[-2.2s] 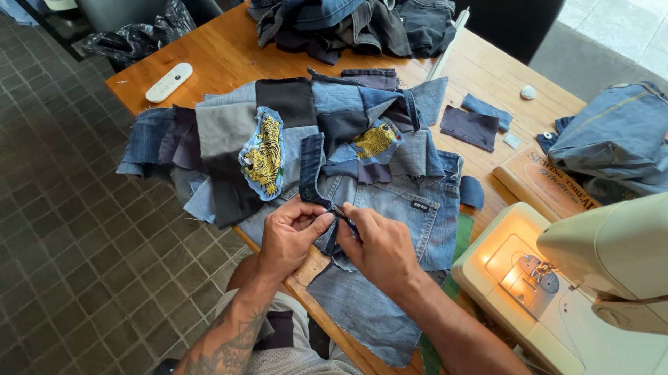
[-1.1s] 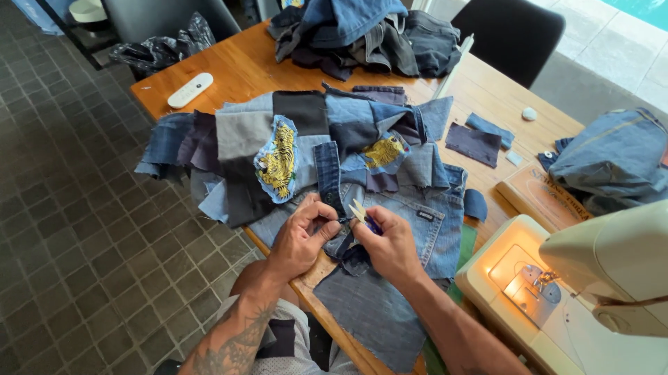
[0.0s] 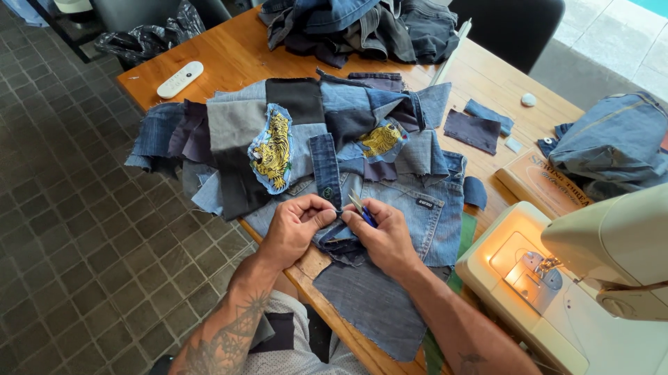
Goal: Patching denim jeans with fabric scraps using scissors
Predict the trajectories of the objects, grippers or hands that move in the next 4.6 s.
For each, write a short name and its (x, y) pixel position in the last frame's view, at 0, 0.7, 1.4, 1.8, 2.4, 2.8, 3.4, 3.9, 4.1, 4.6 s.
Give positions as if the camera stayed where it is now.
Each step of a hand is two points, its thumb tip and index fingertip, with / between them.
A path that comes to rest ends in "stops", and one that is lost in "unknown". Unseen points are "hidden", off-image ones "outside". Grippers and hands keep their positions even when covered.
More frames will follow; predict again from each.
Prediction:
dark denim waistband strip: (334, 208) (320, 195) (324, 198) (324, 199) (323, 194) (333, 197) (338, 205) stops
blue-handled thread snips: (362, 210) (341, 206) (345, 205) (341, 207) (351, 207) (355, 210) (371, 205) (362, 208) stops
left hand: (342, 213)/(339, 212) (329, 200)/(325, 201) (329, 202)/(325, 201) (331, 203)/(326, 201) (334, 207)/(332, 205) (343, 209)/(335, 208) (331, 208)/(329, 216) (335, 208)/(335, 213) (348, 219)/(331, 205) (340, 209)/(335, 218)
right hand: (343, 216)/(345, 215) (340, 216)/(349, 210) (344, 214)/(351, 211) (339, 216)/(351, 217) (341, 211)/(346, 200) (346, 216)/(346, 204) stops

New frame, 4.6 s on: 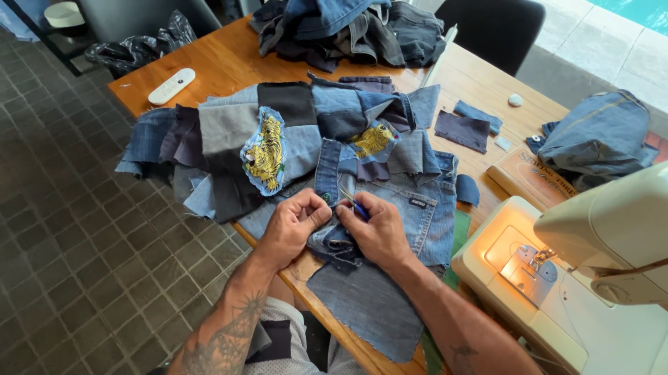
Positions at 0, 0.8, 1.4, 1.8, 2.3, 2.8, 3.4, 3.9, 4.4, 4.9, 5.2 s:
dark denim waistband strip: (331, 206) (320, 196) (322, 197) (322, 196) (324, 198) (331, 203) stops
blue-handled thread snips: (356, 206) (335, 203) (335, 203) (336, 204) (355, 208) (364, 196) (347, 213) (342, 209) (337, 205) stops
left hand: (334, 209)/(330, 218) (325, 198)/(324, 203) (326, 202)/(324, 203) (326, 200)/(325, 200) (326, 201)/(324, 202) (322, 201)/(320, 205) (339, 213)/(330, 208) (319, 197)/(321, 199) (320, 198)/(321, 201) (324, 203)/(325, 204) (325, 202)/(325, 203)
right hand: (338, 207)/(343, 207) (344, 205)/(337, 230) (340, 208)/(338, 231) (339, 212)/(339, 234) (334, 207)/(340, 203) (349, 197)/(351, 197) (340, 218)/(323, 190) (348, 194)/(346, 228) (344, 197)/(344, 228) (340, 201)/(344, 228) (340, 203)/(349, 229)

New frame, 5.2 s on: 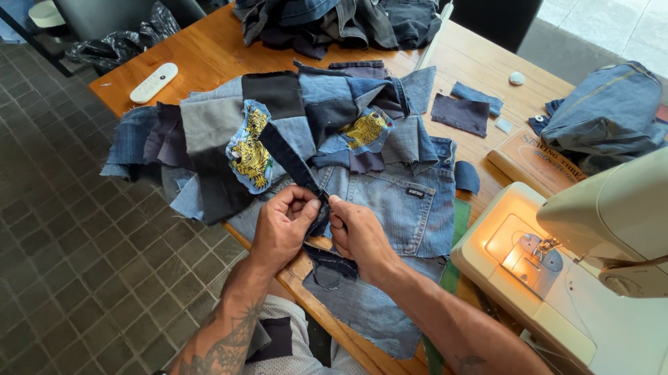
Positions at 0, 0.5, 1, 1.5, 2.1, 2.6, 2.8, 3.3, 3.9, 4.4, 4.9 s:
blue-handled thread snips: (326, 198) (326, 196) (325, 197) (320, 197) (322, 197) (321, 196) (321, 198) (341, 206) (353, 195) (326, 193) (324, 193)
right hand: (332, 198)/(342, 225) (331, 197)/(341, 226) (331, 199)/(340, 227) (325, 202)/(331, 231) (327, 202)/(332, 232) (328, 200)/(332, 229) (328, 201)/(330, 231) (325, 209)/(328, 204) (333, 192)/(334, 195) (334, 192)/(331, 217) (328, 196)/(330, 220)

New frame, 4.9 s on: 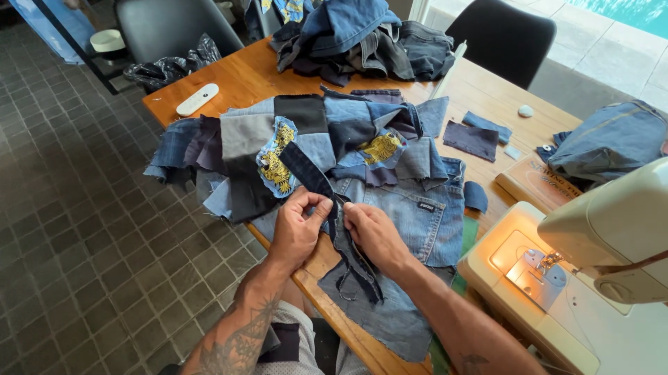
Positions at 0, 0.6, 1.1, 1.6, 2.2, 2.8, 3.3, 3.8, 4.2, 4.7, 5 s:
dark denim waistband strip: (336, 214) (337, 216) (336, 218) (336, 217) (342, 228) (343, 229) (338, 227) stops
blue-handled thread snips: (342, 203) (341, 203) (339, 203) (344, 200) (371, 204) (367, 204) (344, 208) (342, 206) stops
left hand: (331, 201)/(330, 207) (331, 201)/(330, 205) (331, 202)/(331, 207) (324, 199)/(326, 203) (331, 217)/(327, 220) (341, 212)/(341, 213) (336, 204)/(332, 202) stops
right hand: (346, 206)/(347, 229) (346, 206)/(347, 228) (344, 205)/(345, 229) (350, 202)/(346, 224) (353, 203)/(353, 202) (350, 207)/(351, 207) (348, 209)/(349, 238) (348, 207)/(352, 233) (346, 207)/(347, 232) stops

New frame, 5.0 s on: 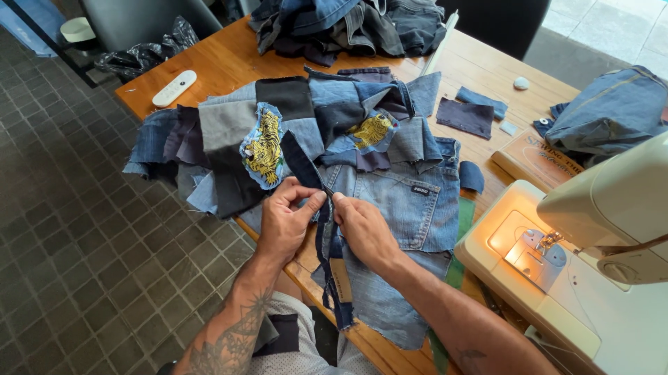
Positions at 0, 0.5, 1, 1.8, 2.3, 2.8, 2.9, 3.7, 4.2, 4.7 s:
dark denim waistband strip: (327, 219) (325, 218) (327, 218) (330, 221) (340, 231) (346, 268) (345, 270) (350, 274) (351, 279) (350, 281)
blue-handled thread snips: (330, 192) (328, 192) (329, 190) (356, 197) (358, 196) (354, 235) (360, 255) (358, 255) (356, 262) (357, 256)
left hand: (323, 194)/(322, 193) (321, 193)/(321, 192) (324, 197)/(322, 193) (322, 201)/(322, 206) (324, 207)/(322, 215) (339, 242)/(342, 248) (341, 250)/(341, 255) (346, 263)/(345, 266) (346, 266)/(343, 269) (348, 269)/(345, 274)
right hand: (337, 196)/(338, 226) (332, 198)/(335, 225) (331, 194)/(339, 220) (337, 197)/(342, 204) (342, 201)/(345, 209) (360, 240)/(355, 278) (362, 247)/(367, 292) (363, 260)/(376, 294) (357, 281)/(369, 288) (363, 262)/(378, 298)

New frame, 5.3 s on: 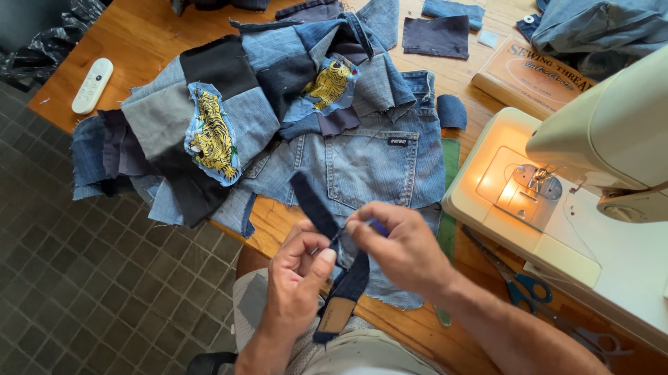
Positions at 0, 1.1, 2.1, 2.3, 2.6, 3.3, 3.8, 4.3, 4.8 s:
dark denim waistband strip: (347, 255) (340, 246) (345, 253) (344, 251) (344, 253) (345, 252) (341, 250) (345, 231) (344, 213)
blue-handled thread snips: (374, 226) hidden (344, 234) (344, 232) (343, 232) (343, 229) (365, 227) (368, 202) (393, 197)
left hand: (331, 254)/(333, 255) (333, 233)/(330, 237) (339, 238)/(335, 237) (337, 239)/(335, 239) (338, 238)/(334, 237) (337, 235)/(336, 234) (331, 234)/(330, 233) (341, 219)/(340, 218) (321, 192)/(319, 199)
right hand: (348, 228)/(349, 238) (372, 220)/(384, 256) (349, 240)/(375, 270) (352, 237)/(377, 270) (353, 236)/(371, 270) (353, 237)/(375, 274) (347, 237)/(361, 245) (357, 222)/(382, 224) (354, 209)/(365, 210)

